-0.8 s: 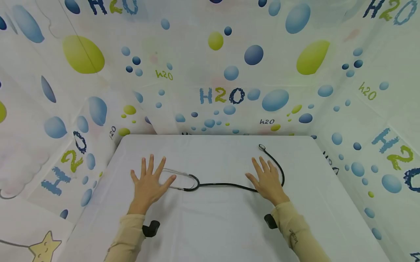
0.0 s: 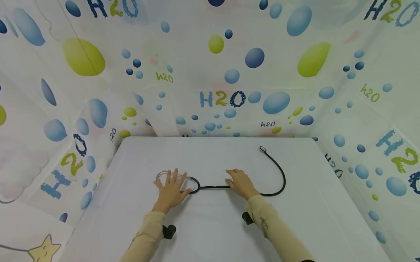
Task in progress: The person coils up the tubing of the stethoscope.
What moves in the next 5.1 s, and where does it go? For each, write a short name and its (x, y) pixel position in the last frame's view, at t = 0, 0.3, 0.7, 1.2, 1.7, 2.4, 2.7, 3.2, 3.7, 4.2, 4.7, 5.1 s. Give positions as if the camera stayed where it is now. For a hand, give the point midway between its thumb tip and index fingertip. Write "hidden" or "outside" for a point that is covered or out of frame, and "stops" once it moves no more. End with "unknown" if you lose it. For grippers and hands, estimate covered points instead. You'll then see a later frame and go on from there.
black stethoscope: (214, 187) (214, 187) (213, 187) (222, 175) (224, 172) (221, 166) (222, 166) (223, 167) (219, 166) (219, 166) (214, 164) (215, 166)
left hand: (183, 181) (185, 183) (179, 184) (186, 200) (193, 204) (194, 202) (194, 199) (189, 200) (186, 198) (185, 188) (178, 181) (182, 178)
right hand: (221, 176) (216, 181) (215, 188) (224, 173) (227, 168) (227, 162) (226, 162) (230, 164) (227, 172) (230, 172) (229, 177) (216, 186)

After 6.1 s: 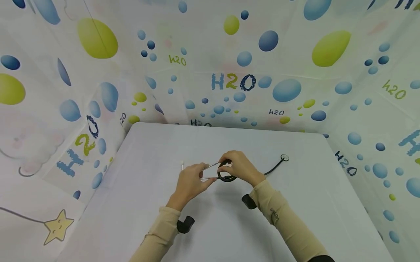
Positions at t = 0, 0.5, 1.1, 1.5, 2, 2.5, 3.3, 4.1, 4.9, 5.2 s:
black stethoscope: (226, 169) (225, 165) (222, 164) (224, 167) (226, 169) (227, 169) (219, 162) (217, 160) (219, 172) (226, 177)
left hand: (207, 173) (206, 170) (205, 172) (203, 175) (204, 177) (205, 177) (197, 169) (196, 166) (202, 177) (207, 180)
right hand: (213, 167) (214, 161) (212, 160) (218, 157) (225, 155) (220, 159) (215, 173) (212, 182) (217, 178) (217, 171)

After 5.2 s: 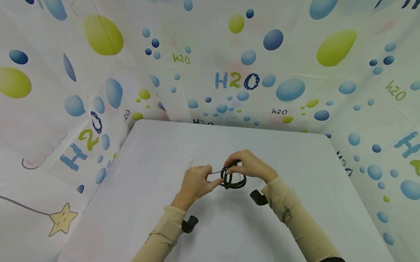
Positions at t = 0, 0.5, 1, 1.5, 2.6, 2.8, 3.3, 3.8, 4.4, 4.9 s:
black stethoscope: (230, 176) (230, 176) (230, 176) (226, 169) (216, 159) (217, 159) (218, 160) (222, 166) (232, 177) (235, 179)
left hand: (211, 180) (210, 180) (210, 179) (206, 174) (198, 164) (198, 164) (199, 165) (204, 172) (212, 179) (214, 180)
right hand: (221, 170) (222, 165) (223, 163) (223, 163) (214, 176) (216, 177) (217, 186) (222, 176) (229, 169) (232, 166)

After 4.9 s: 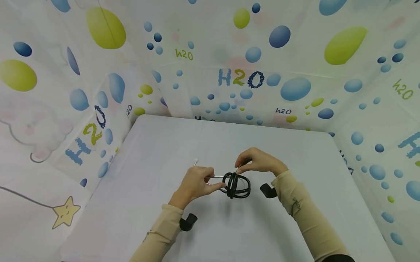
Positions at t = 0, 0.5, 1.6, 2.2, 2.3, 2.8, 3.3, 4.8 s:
black stethoscope: (234, 185) (229, 170) (230, 170) (232, 171) (232, 171) (231, 163) (229, 160) (225, 160)
left hand: (212, 184) (208, 173) (208, 172) (211, 173) (212, 173) (213, 169) (211, 166) (209, 169)
right hand: (231, 170) (230, 165) (228, 183) (231, 184) (231, 183) (233, 174) (230, 174) (229, 169)

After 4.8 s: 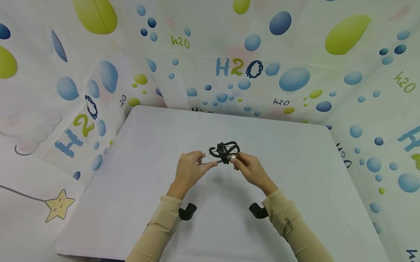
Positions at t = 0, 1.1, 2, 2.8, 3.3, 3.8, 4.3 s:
black stethoscope: (223, 152) (220, 152) (220, 149) (223, 153) (226, 159) (228, 162) (229, 163)
left hand: (206, 162) (204, 164) (205, 160) (209, 163) (212, 167) stops
right hand: (227, 162) (223, 157) (233, 148) (232, 152) (228, 155) stops

